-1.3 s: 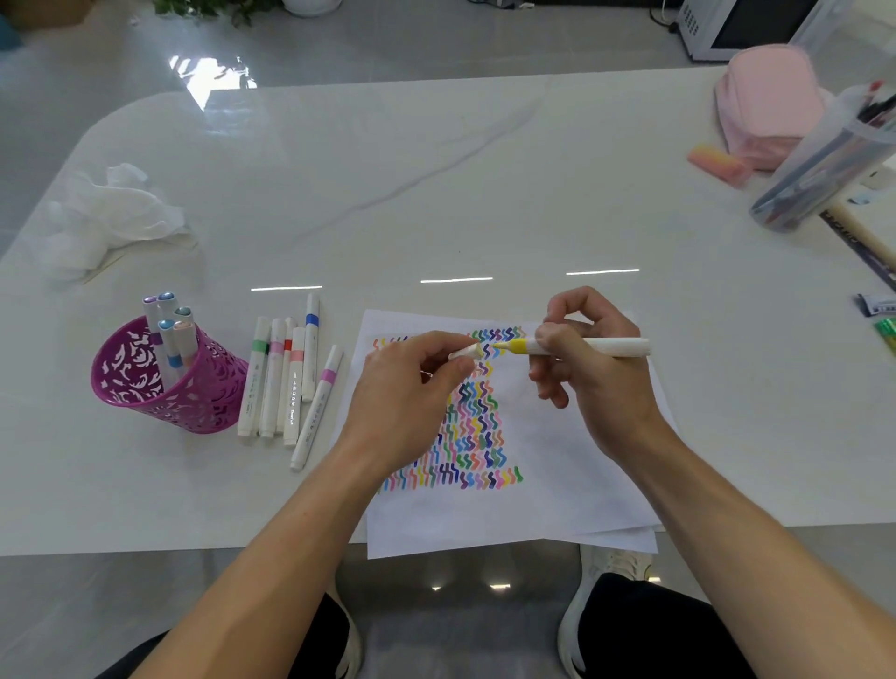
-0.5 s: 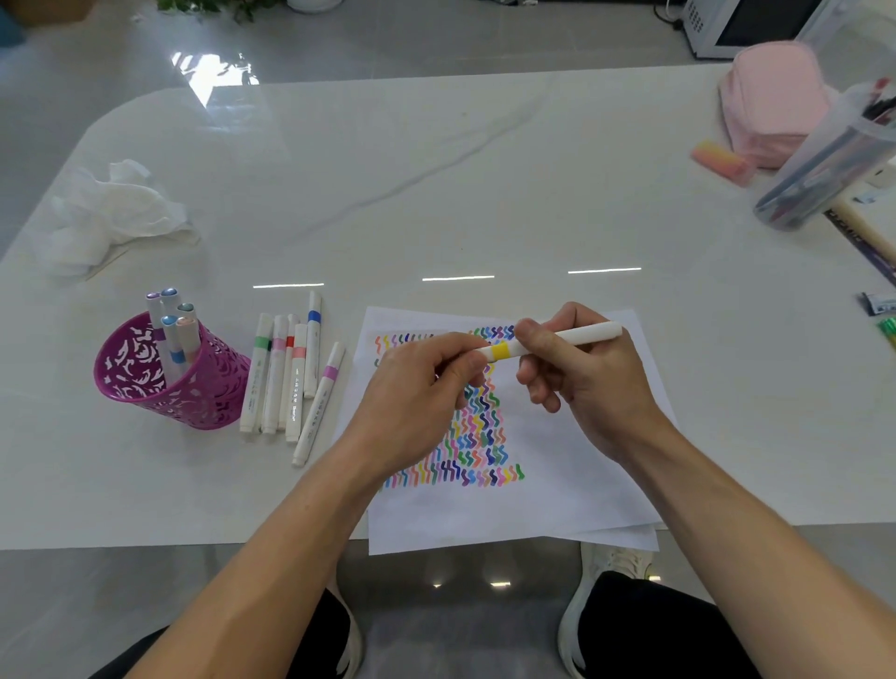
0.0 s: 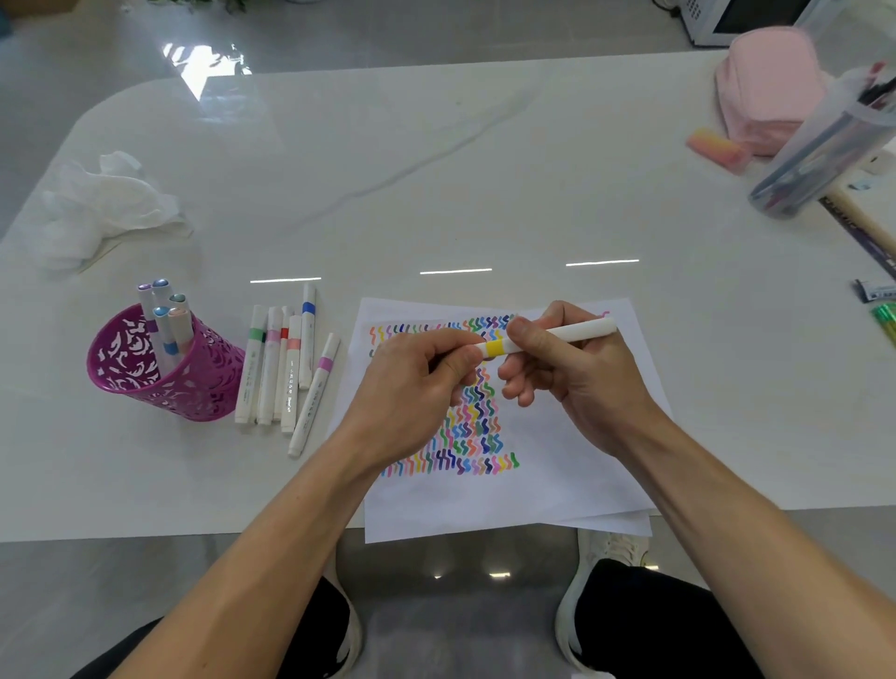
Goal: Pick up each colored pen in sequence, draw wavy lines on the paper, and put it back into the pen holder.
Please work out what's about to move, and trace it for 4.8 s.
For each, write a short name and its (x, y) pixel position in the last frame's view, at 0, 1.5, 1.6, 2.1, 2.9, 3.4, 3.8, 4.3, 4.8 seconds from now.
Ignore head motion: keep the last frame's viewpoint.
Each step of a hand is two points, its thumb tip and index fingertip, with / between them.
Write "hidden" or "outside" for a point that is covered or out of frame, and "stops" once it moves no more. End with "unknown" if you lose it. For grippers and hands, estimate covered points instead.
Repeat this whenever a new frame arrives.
white marker with yellow band: (540, 340) (95, 237) (37, 247) (168, 315) (184, 324) stops
white marker with lilac band: (314, 395) (314, 395) (314, 395) (314, 395) (323, 363) (329, 344) (364, 339) (455, 368) (521, 364)
left hand: (470, 347)/(485, 355) (104, 220)/(87, 217) (26, 229)/(33, 225) (162, 309)/(166, 299) (326, 351)/(332, 324) (323, 353)/(312, 345) (369, 334)/(362, 325) (462, 341)/(475, 304) (486, 331)/(465, 367)
right hand: (510, 322)/(529, 345) (498, 348)/(507, 375) (498, 348)/(505, 374) (496, 346)/(504, 372) (499, 343)/(508, 371) (501, 346)/(509, 370) (502, 344)/(507, 370) (485, 346)/(482, 360) (487, 359)/(492, 348)

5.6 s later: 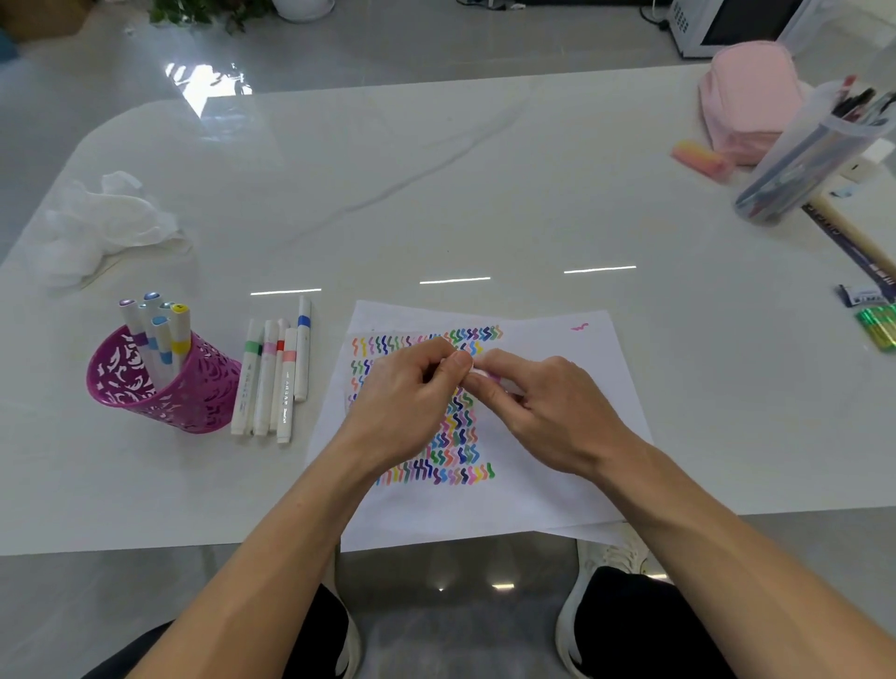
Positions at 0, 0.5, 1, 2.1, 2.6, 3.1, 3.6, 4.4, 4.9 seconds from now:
white marker with lilac band: (504, 384) (513, 329) (537, 357) (537, 362) (567, 336) (551, 345) (516, 335) (434, 312) (214, 287)
left hand: (463, 350)/(460, 389) (467, 378)/(468, 370) (460, 394)/(465, 384) (464, 398)/(467, 378) (460, 375)/(460, 363) (456, 358)/(467, 351) (454, 353)/(466, 369) (408, 323)/(410, 311) (203, 271)/(210, 250)
right hand: (470, 375)/(466, 369) (522, 350)/(505, 320) (503, 348)/(523, 352) (497, 354)/(524, 363) (551, 309)/(542, 334) (509, 344)/(527, 343) (492, 326)/(496, 340) (513, 308)/(514, 333) (493, 345)/(504, 363)

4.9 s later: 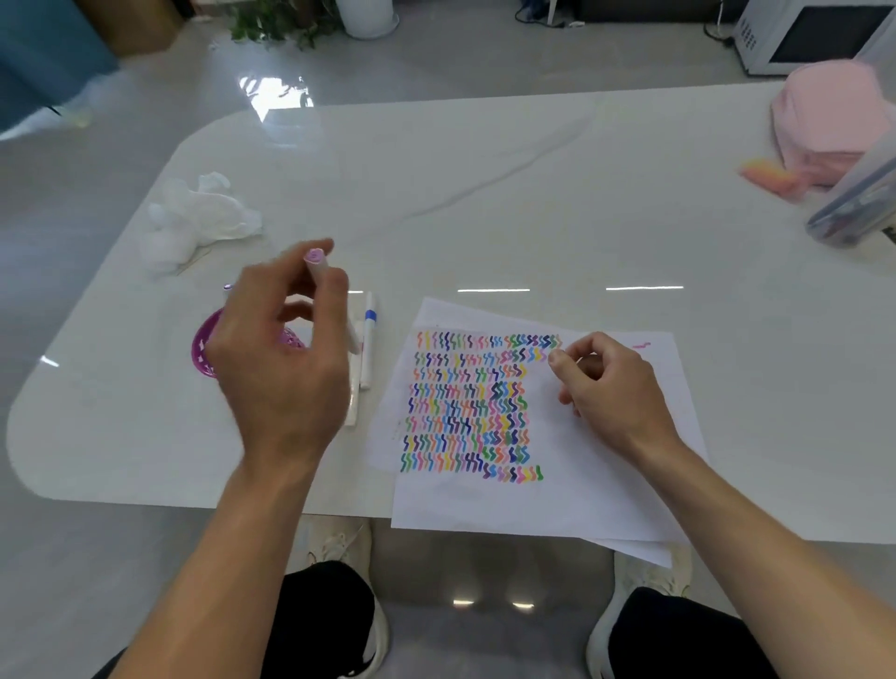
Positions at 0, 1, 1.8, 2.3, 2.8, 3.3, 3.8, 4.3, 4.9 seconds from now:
white marker with lilac band: (321, 274) (264, 306) (270, 320) stops
white marker with blue band: (368, 342) (368, 342) (368, 342) (368, 342) (408, 311) (495, 322) (576, 370) (592, 375) (593, 379)
left hand: (318, 260)/(323, 242) (260, 302)/(251, 294) (378, 337)/(382, 307) (381, 338)/(384, 323) (390, 328)/(381, 312) (477, 327)/(485, 313) (547, 364)/(522, 338) (539, 367)/(543, 367) (537, 371)/(536, 389)
right hand: (553, 348)/(563, 367) (554, 346)/(560, 361) (554, 349)/(559, 362) (556, 351)/(561, 362) (561, 348)/(564, 362) (564, 341)/(562, 354) (546, 342)/(539, 350) (545, 369)/(548, 378) (544, 376)/(545, 394)

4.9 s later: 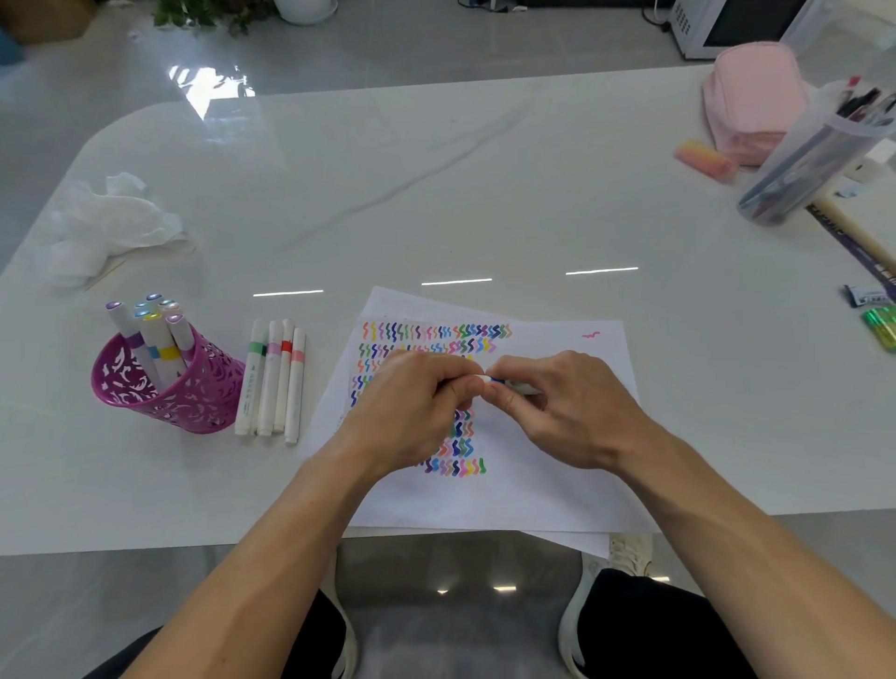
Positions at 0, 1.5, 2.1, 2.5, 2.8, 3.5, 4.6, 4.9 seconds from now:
white marker with blue band: (515, 386) (567, 352) (543, 360) (538, 361) (541, 362) (571, 337) (549, 323) (527, 331)
left hand: (479, 371)/(480, 390) (472, 393)/(475, 393) (476, 400)/(474, 392) (474, 402)/(475, 392) (475, 403)/(474, 392) (473, 396)/(478, 385) (468, 353)/(477, 348) (462, 348)/(479, 348)
right hand: (484, 378)/(491, 393) (524, 328)/(511, 343) (507, 348)/(521, 354) (504, 349)/(515, 358) (506, 354)/(520, 360) (536, 327)/(542, 329) (519, 329)/(520, 333) (498, 333)/(502, 341)

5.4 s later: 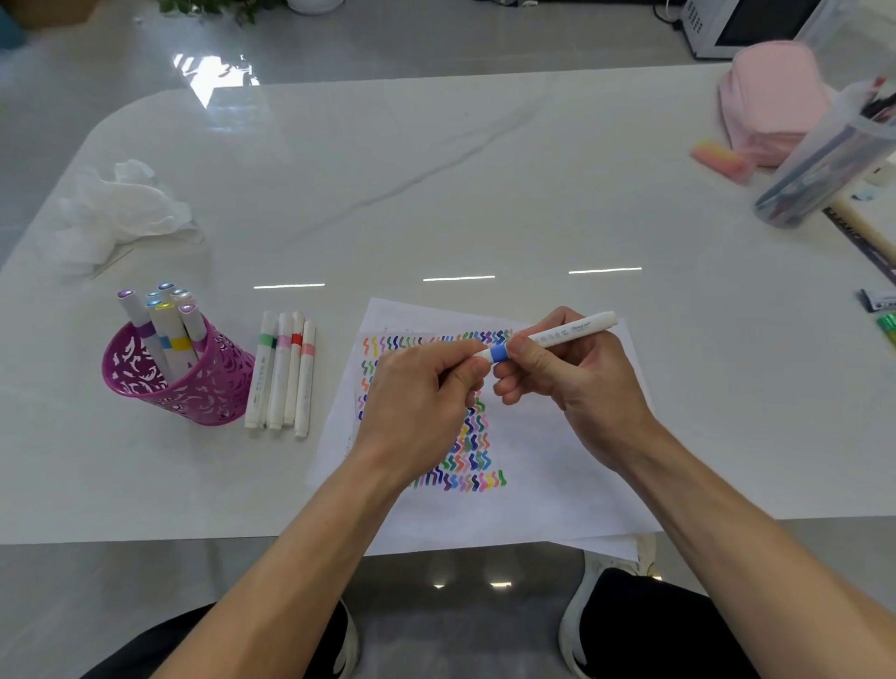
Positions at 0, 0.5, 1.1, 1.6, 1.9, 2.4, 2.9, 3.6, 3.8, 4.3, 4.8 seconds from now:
white marker with blue band: (546, 339) (550, 338) (548, 340) (505, 341) (361, 342) (107, 298) (169, 321) (182, 338) stops
white marker with coral pink band: (305, 379) (305, 379) (305, 379) (305, 379) (305, 379) (305, 379) (305, 379) (305, 379) (305, 379) (305, 379) (338, 334)
left hand: (478, 356)/(488, 367) (483, 356)/(496, 362) (483, 353)/(493, 368) (456, 353)/(461, 356) (352, 317)/(348, 315) (84, 285)/(88, 257) (176, 320)/(155, 318) (241, 312)/(228, 288) (347, 364)/(351, 339) (311, 379)/(308, 343) (333, 364)/(331, 344)
right hand: (514, 340)/(514, 347) (509, 336)/(515, 353) (543, 305)/(570, 368) (516, 310)/(524, 374) (503, 325)/(516, 381) (507, 327)/(509, 370) (512, 329)/(508, 365) (507, 332)/(505, 366) stops

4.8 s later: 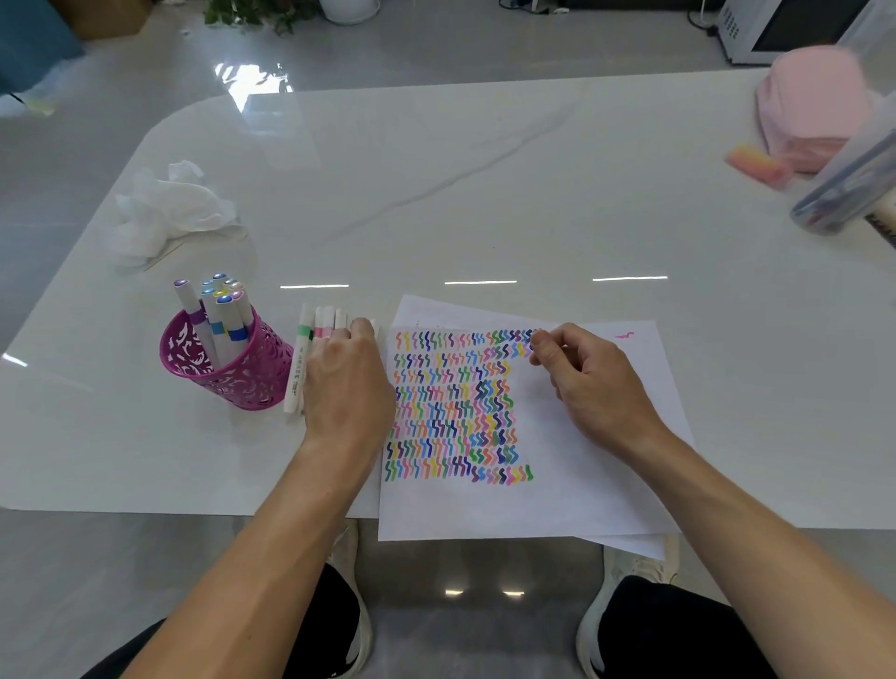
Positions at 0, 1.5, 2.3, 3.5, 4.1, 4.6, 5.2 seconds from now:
white marker with coral pink band: (372, 328) (573, 379) (619, 337) (605, 351) (639, 337) (632, 354) (615, 392)
left hand: (368, 356)/(366, 337) (517, 360)/(513, 398) (486, 357)/(488, 349) (484, 364)/(484, 357) (478, 362)/(480, 356) (481, 349)/(501, 341) (493, 366)/(515, 363)
right hand: (538, 333)/(536, 363) (515, 384)/(532, 395) (557, 337)/(564, 334) (555, 351)/(585, 361) (587, 330)/(613, 336) (570, 332)/(562, 333) (552, 349)/(544, 355)

